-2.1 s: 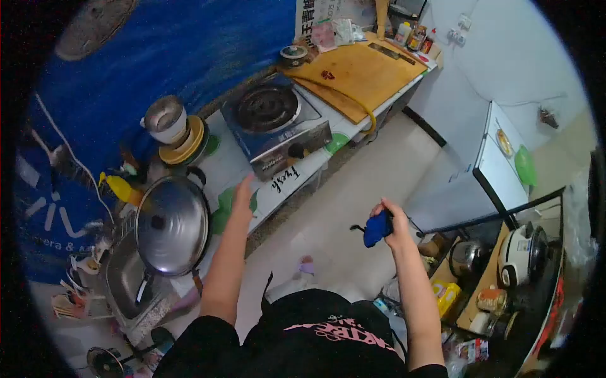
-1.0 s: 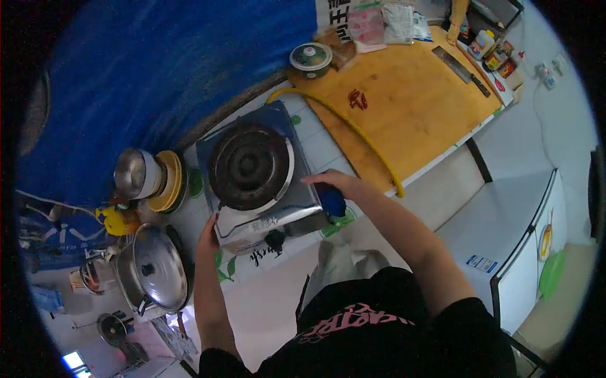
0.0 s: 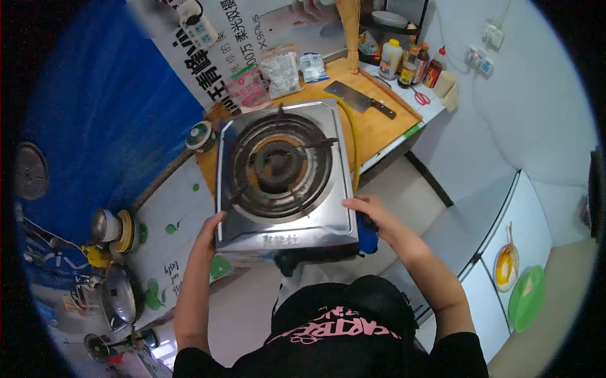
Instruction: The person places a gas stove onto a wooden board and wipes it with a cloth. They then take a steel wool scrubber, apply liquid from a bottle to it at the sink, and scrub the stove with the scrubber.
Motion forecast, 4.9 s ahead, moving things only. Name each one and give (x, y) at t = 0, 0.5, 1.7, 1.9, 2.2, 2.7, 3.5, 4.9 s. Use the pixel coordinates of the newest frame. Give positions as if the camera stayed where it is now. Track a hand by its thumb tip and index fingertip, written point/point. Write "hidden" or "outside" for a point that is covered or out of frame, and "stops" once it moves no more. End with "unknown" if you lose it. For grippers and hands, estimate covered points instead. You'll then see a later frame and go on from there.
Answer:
stainless steel gas stove: (284, 181) (327, 132) (322, 126) (322, 126) (323, 127) (325, 125) (321, 130) (323, 124)
blue and gray cloth: (366, 236) (394, 160) (399, 121) (396, 121) (395, 111) (388, 84) (377, 80) (332, 71)
cleaver with dark handle: (358, 98) (358, 98) (359, 95) (357, 99) (358, 87) (357, 79) stops
left hand: (219, 211)/(225, 213) (280, 161)/(284, 167) (273, 174)/(264, 180) (314, 166)/(297, 179) (335, 145)/(317, 164) (371, 146)/(335, 137) (361, 156)/(327, 161) (364, 131)/(325, 129)
right hand: (345, 203)/(341, 208) (377, 134)/(373, 143) (379, 106)/(383, 112) (381, 112)/(385, 109) (380, 102)/(383, 100) (387, 72)/(382, 75) (381, 72)/(374, 74) (349, 82)/(339, 79)

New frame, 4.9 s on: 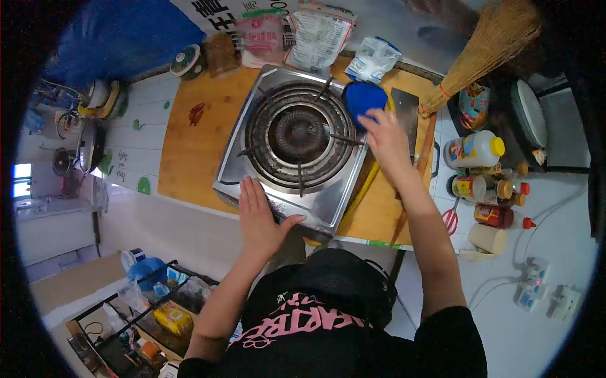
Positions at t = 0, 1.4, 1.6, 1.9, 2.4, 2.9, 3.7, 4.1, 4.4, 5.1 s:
blue and gray cloth: (365, 100) (371, 106) (376, 125) (382, 110) (361, 173) (345, 206) (342, 214) (321, 209) (321, 216) (280, 208)
right hand: (370, 135)/(361, 118) (369, 118)/(367, 101) (373, 140)/(369, 127) (378, 114)/(379, 103) (361, 184)/(361, 168) (346, 215)/(344, 199) (309, 217)/(307, 205) (296, 231)/(292, 211) (299, 232)/(297, 214) (271, 230)/(264, 215)

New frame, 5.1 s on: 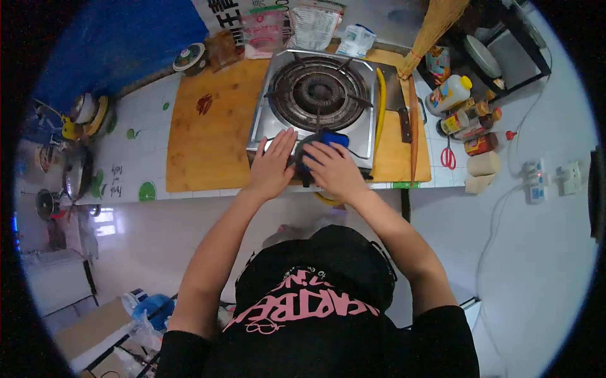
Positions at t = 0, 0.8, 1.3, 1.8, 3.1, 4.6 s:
blue and gray cloth: (322, 148) (322, 154) (270, 132) (277, 149) (332, 156) (361, 146)
left hand: (290, 165)/(294, 134) (272, 168)/(261, 134) (261, 166)/(247, 134) (262, 169)/(251, 136) (265, 169)/(253, 134) unknown
right hand: (315, 175)/(307, 159) (326, 170)/(313, 150) (262, 151)/(256, 127) (278, 157)/(268, 132) (329, 159)/(324, 144) (372, 140)/(368, 126)

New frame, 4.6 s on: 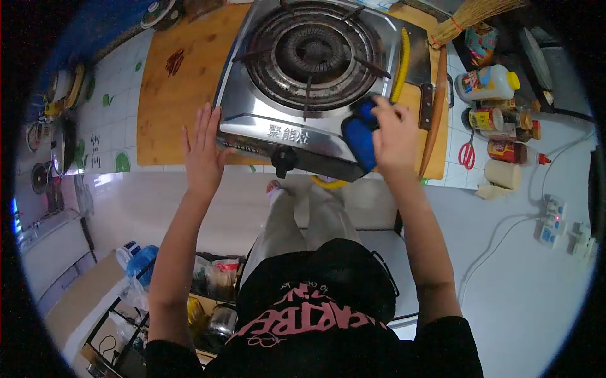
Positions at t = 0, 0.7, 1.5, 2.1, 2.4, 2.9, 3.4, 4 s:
blue and gray cloth: (363, 134) (354, 137) (250, 143) (256, 148) (259, 170) (366, 161) (358, 145) (354, 143)
right hand: (379, 128)/(376, 109) (341, 152)/(350, 119) (249, 164)/(225, 142) (242, 164)/(226, 150) (244, 178)/(235, 163) (352, 177)/(370, 161) (346, 152)/(360, 133) (361, 128)/(375, 111)

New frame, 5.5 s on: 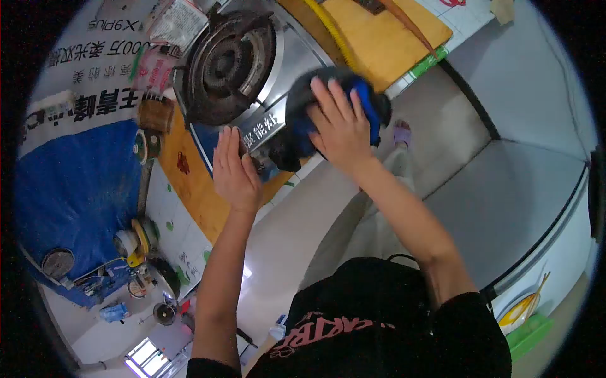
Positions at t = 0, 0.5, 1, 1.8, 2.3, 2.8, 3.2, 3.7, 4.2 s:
blue and gray cloth: (333, 109) (337, 118) (338, 111) (334, 100) (301, 42) (285, 14) (347, 84) (379, 49) (357, 117)
left hand: (246, 152)/(235, 129) (245, 151)/(234, 128) (245, 151)/(235, 128) (244, 158)/(231, 135) (246, 163)/(233, 140) (247, 161)/(233, 140) (247, 164)/(233, 143) (247, 166)/(233, 145) (249, 161)/(233, 139)
right hand: (312, 134)/(312, 114) (335, 138)/(336, 127) (336, 135)/(333, 122) (329, 97)/(334, 69) (285, 20)/(286, 10) (281, 20)/(276, 9) (362, 116)/(347, 95) (387, 43)/(377, 49) (352, 134)/(334, 116)

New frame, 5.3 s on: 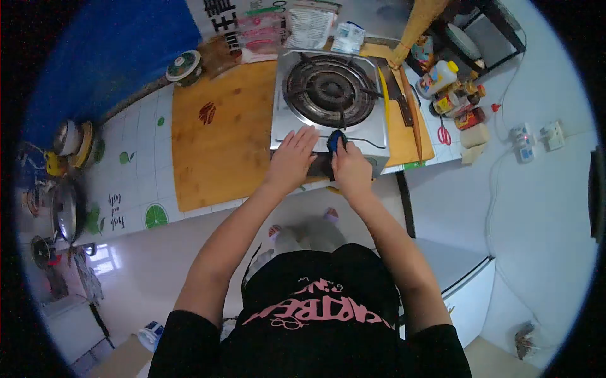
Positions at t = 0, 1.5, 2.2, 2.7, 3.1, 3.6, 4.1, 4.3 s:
blue and gray cloth: (336, 143) (311, 162) (328, 161) (366, 180) (360, 176) (331, 165) (327, 165) (237, 190)
left hand: (314, 155)/(317, 133) (249, 192)/(245, 177) (245, 195)/(245, 177) (298, 166)/(305, 138) (290, 169)/(306, 138) (295, 159)/(299, 141) (275, 200)/(264, 176) (206, 250)/(200, 235)
right hand: (335, 155)/(341, 140) (298, 175)/(287, 166) (337, 164)/(334, 154) (367, 194)/(361, 186) (365, 193)/(361, 188) (310, 184)/(308, 178) (307, 190)/(308, 188) (230, 178)/(227, 169)

